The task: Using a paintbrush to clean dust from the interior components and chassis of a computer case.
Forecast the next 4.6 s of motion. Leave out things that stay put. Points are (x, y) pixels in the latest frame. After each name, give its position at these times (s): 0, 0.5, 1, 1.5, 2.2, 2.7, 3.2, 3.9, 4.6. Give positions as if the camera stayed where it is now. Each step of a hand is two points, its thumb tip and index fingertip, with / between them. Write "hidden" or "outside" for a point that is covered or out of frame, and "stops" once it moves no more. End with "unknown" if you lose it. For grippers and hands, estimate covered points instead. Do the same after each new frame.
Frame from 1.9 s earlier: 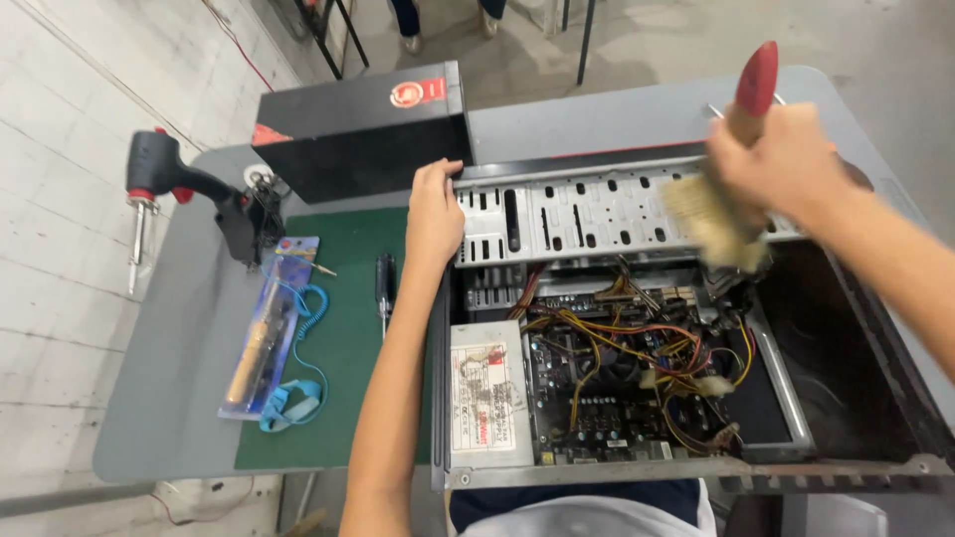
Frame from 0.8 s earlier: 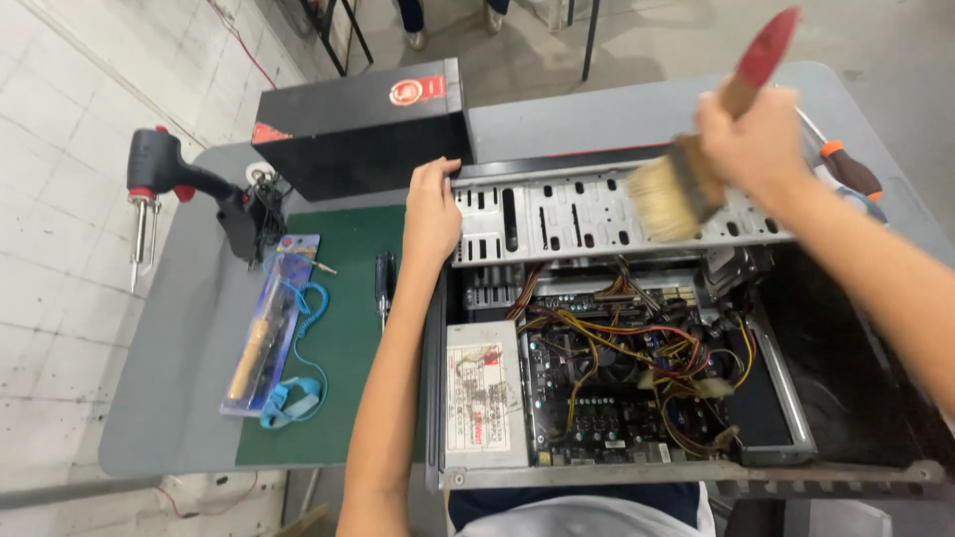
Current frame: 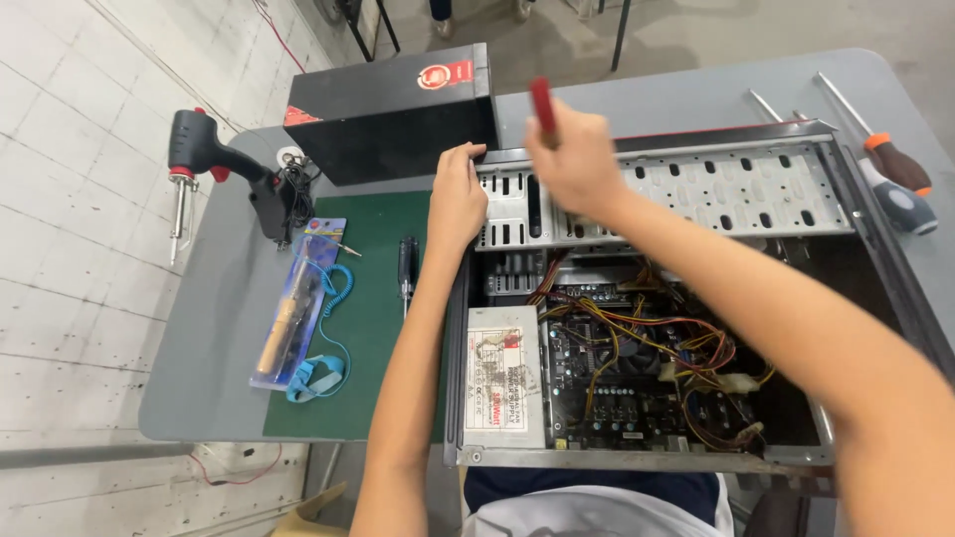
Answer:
wooden paintbrush with red-tipped handle: (549, 131) (533, 118) (556, 155) (633, 143) (805, 109) (831, 190) (774, 115) (834, 168) (807, 166)
right hand: (528, 117)/(540, 145) (542, 63)/(546, 94) (550, 105)/(557, 136) (623, 88)/(646, 123) (779, 96)/(808, 125) (765, 137)/(816, 174) (738, 115)/(787, 145) (774, 144)/(824, 180) (760, 162)/(814, 187)

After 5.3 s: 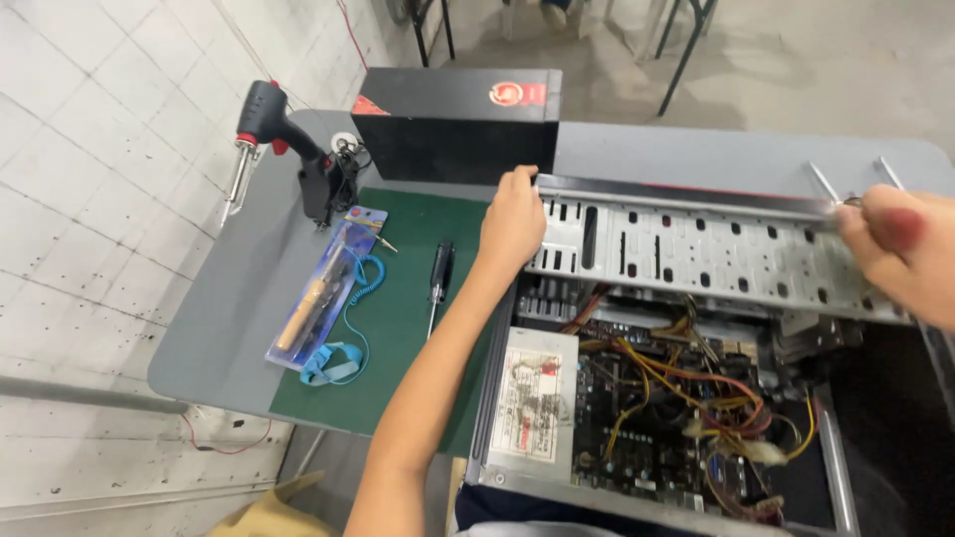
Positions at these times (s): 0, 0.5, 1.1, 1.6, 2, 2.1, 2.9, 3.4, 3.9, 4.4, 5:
wooden paintbrush with red-tipped handle: (895, 233) (862, 241) (902, 281) (862, 236) (893, 204) (870, 201) (869, 214) (723, 205) (853, 186) (550, 190) (531, 277)
left hand: (532, 196)/(534, 175) (537, 189)/(537, 173) (536, 189)/(537, 173) (538, 190)/(537, 174) (538, 191)/(537, 174) (538, 190)/(537, 174) (541, 190)/(540, 173) (538, 188)/(539, 171) (531, 183)/(529, 168) (474, 189)/(492, 190) (448, 255)/(455, 242)
right hand: (845, 222)/(891, 256) (835, 240)/(867, 253) (848, 230)/(910, 274) (841, 187)/(876, 235) (867, 194)/(897, 218) (853, 206)/(874, 222) (852, 187)/(870, 194) (739, 158)/(742, 197) (831, 148)/(845, 192) (541, 151)/(555, 184) (508, 235)/(524, 256)

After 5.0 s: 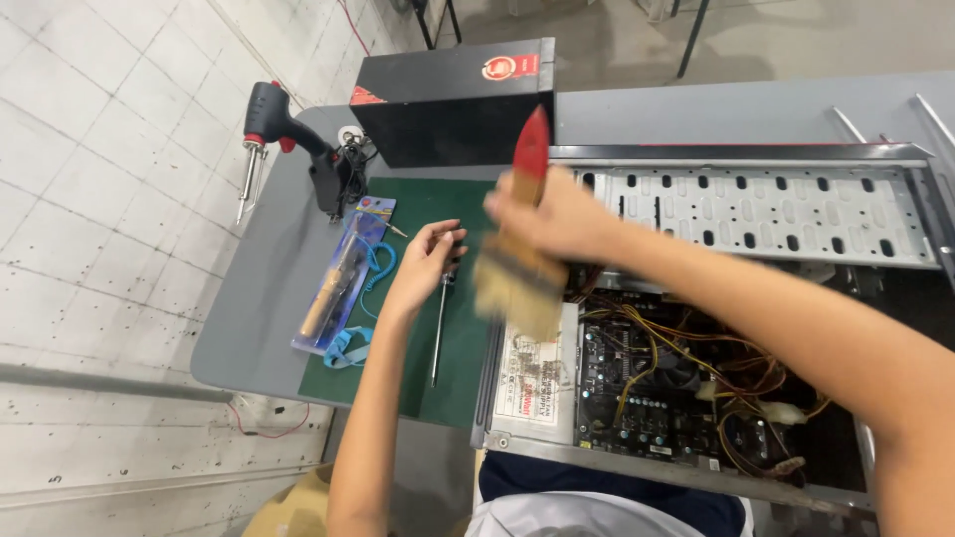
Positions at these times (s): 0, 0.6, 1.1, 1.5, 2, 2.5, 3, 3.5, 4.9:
wooden paintbrush with red-tipped handle: (522, 246) (538, 306) (535, 347) (403, 259) (475, 277) (475, 297) (479, 284) stops
left hand: (450, 233)/(457, 220) (463, 283)/(511, 308) (494, 327)/(470, 355) (384, 255)/(381, 241) (484, 291)/(464, 273) (482, 286)/(444, 277) unknown
right hand: (497, 206)/(515, 226) (505, 351)/(528, 341) (517, 411)/(521, 403) (655, 407)/(613, 364) (762, 269)/(749, 261) (757, 276)/(745, 273) (772, 273)/(760, 268) (831, 236)/(809, 234) (826, 333)/(865, 331)

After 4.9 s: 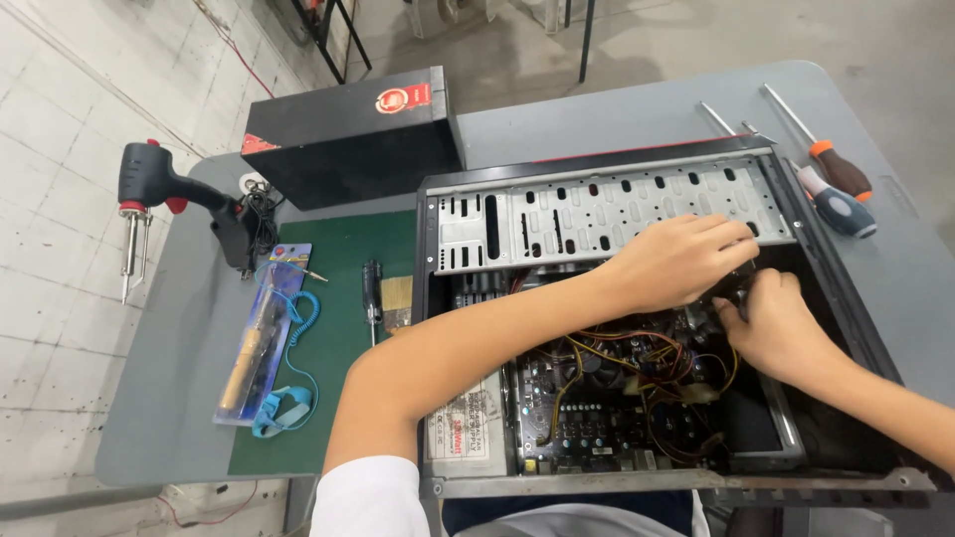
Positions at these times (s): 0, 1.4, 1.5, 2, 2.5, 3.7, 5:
left hand: (722, 259)/(743, 255) (734, 286)/(768, 267) (734, 284)/(766, 266) (721, 269)/(760, 268) (728, 285)/(756, 267) (664, 306)/(668, 300) (664, 308)/(671, 312)
right hand: (724, 305)/(755, 297) (732, 300)/(750, 315) (733, 299)/(748, 310) (733, 298)/(747, 308) (730, 295)/(748, 307) (732, 378)/(768, 407) (730, 390)/(767, 419)

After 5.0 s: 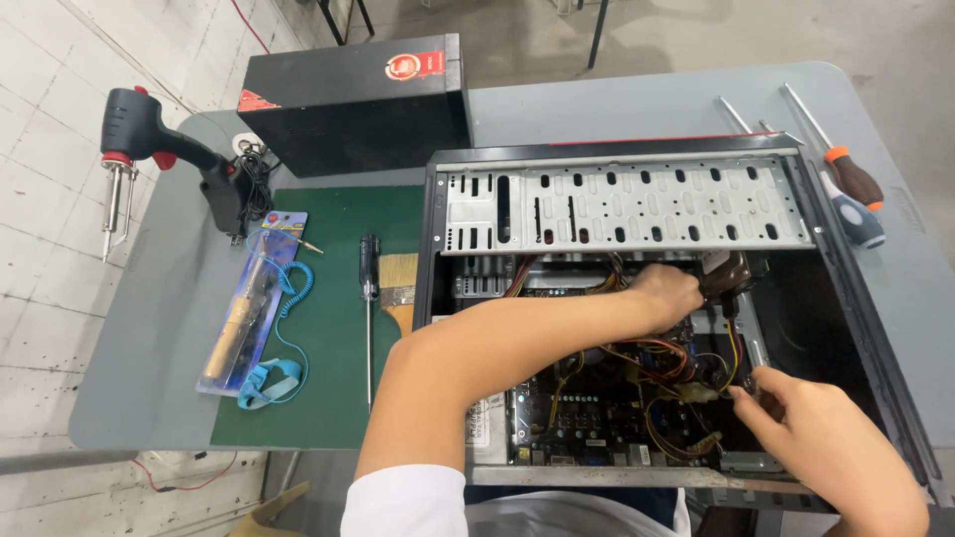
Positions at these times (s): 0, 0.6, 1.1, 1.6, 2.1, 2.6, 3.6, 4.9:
wooden paintbrush with red-tipped handle: (397, 298) (397, 298) (397, 298) (397, 298) (397, 298) (397, 298) (397, 298) (633, 238)
black coiled SATA cable: hidden hidden hidden hidden hidden hidden (341, 304) (523, 272)
left hand: (666, 306)/(672, 310) (666, 313)/(674, 309) (660, 309)/(676, 304) (665, 302)/(671, 300) (659, 310)/(664, 308) (673, 298)/(673, 290) (402, 320)/(390, 307) (561, 298)/(527, 283)
right hand: (734, 394)/(769, 426) (738, 401)/(772, 426) (740, 394)/(780, 422) (740, 395)/(785, 424) (746, 395)/(787, 425) (750, 392)/(794, 424) (730, 405)/(739, 427) (667, 287)/(753, 208)

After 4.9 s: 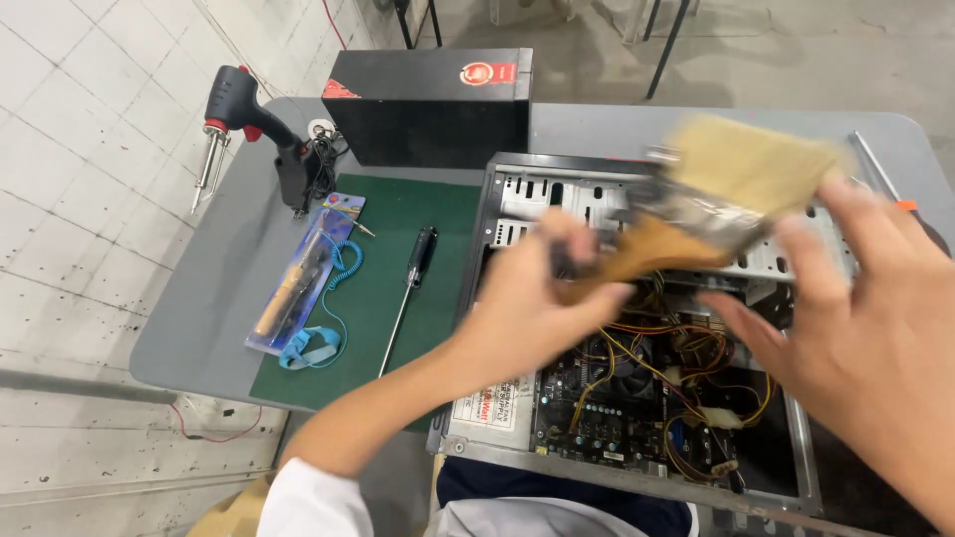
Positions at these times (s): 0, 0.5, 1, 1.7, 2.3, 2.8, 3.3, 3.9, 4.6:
wooden paintbrush with red-tipped handle: (686, 231) (736, 233) (824, 217) (782, 261) (793, 291) hidden hidden (824, 253) (746, 335)
black coiled SATA cable: (575, 257) (680, 226) (650, 205) (655, 207) (654, 205) (654, 208) (652, 208) (661, 193) (669, 207)
left hand: (608, 285)/(578, 266) (725, 282)/(709, 245) (669, 213)/(673, 207) (683, 217)/(699, 192) (674, 212)/(687, 189) (678, 226)/(702, 198) (679, 221)/(695, 196) (676, 189)/(690, 173) (652, 170)/(694, 192)
right hand: (709, 292)/(805, 220) (729, 226)/(771, 162) (823, 222)/(801, 181) (754, 264)/(797, 208) (771, 295)/(824, 239) unknown

